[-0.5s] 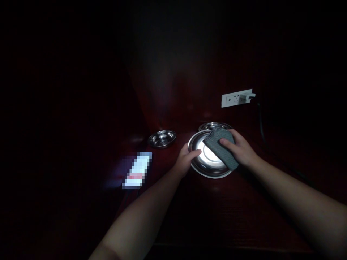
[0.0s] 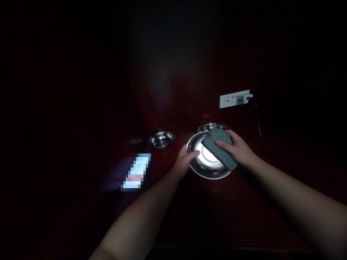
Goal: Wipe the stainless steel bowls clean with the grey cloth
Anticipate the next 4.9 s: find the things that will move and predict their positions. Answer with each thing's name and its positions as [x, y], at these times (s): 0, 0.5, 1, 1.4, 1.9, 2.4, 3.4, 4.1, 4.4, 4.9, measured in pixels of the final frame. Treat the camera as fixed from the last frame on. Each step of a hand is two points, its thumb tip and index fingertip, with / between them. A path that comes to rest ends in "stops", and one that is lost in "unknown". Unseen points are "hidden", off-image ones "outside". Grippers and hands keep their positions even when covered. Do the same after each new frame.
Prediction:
stainless steel bowl: [209, 155] [209, 155] [210, 156] [210, 157] [210, 158] [209, 148] [206, 149] stops
right hand: [216, 142]/[218, 135] [216, 142]/[219, 134] [216, 143]/[217, 136] [216, 142]/[217, 136] [215, 143]/[216, 137] [220, 136]/[224, 133] [217, 139]/[222, 133] stops

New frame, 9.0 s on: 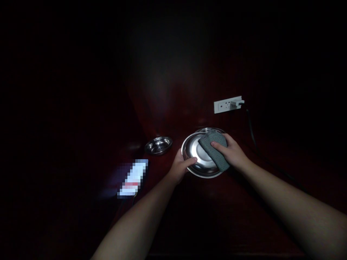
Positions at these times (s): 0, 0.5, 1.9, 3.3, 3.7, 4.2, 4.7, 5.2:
stainless steel bowl: [203, 155] [204, 156] [205, 157] [207, 161] [206, 161] [206, 153] stops
left hand: [197, 159]/[192, 146] [197, 159]/[192, 146] [197, 159]/[193, 148] [198, 160]/[194, 148] [199, 160]/[196, 148] [187, 151]/[191, 146] [197, 160]/[192, 146] [197, 158]/[192, 148]
right hand: [212, 143]/[214, 137] [212, 144]/[214, 138] [213, 143]/[214, 138] [212, 145]/[212, 141] [212, 146]/[212, 142] [216, 140]/[217, 136] [214, 140]/[216, 136] [221, 136]/[218, 138]

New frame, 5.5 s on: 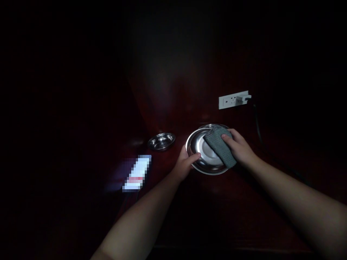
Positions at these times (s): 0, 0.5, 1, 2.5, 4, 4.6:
stainless steel bowl: [208, 151] [209, 151] [209, 151] [210, 154] [211, 157] [211, 159]
grey cloth: [221, 145] [221, 146] [221, 147] [221, 149] [221, 151] [221, 152]
right hand: [222, 135]/[221, 134] [220, 136]/[221, 135] [219, 138]/[221, 134] [216, 142]/[218, 135] [215, 144]/[217, 138] [214, 146]/[216, 139]

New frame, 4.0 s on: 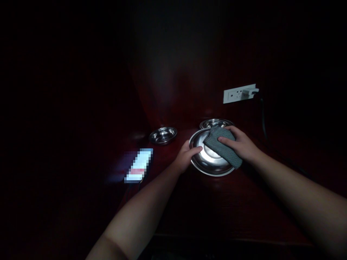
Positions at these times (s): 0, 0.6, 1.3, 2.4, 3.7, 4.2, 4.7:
stainless steel bowl: [213, 152] [213, 154] [213, 155] [211, 144] [214, 151] [213, 152] [212, 145]
left hand: [202, 148]/[199, 141] [203, 149]/[200, 143] [203, 150]/[200, 143] [202, 149]/[197, 136] [204, 150]/[201, 139] [201, 147]/[199, 136] [209, 154]/[204, 140]
right hand: [218, 138]/[220, 133] [217, 140]/[219, 134] [217, 141]/[218, 134] [220, 134]/[223, 130] [218, 140]/[220, 134] [218, 140]/[219, 133] [222, 134]/[225, 128]

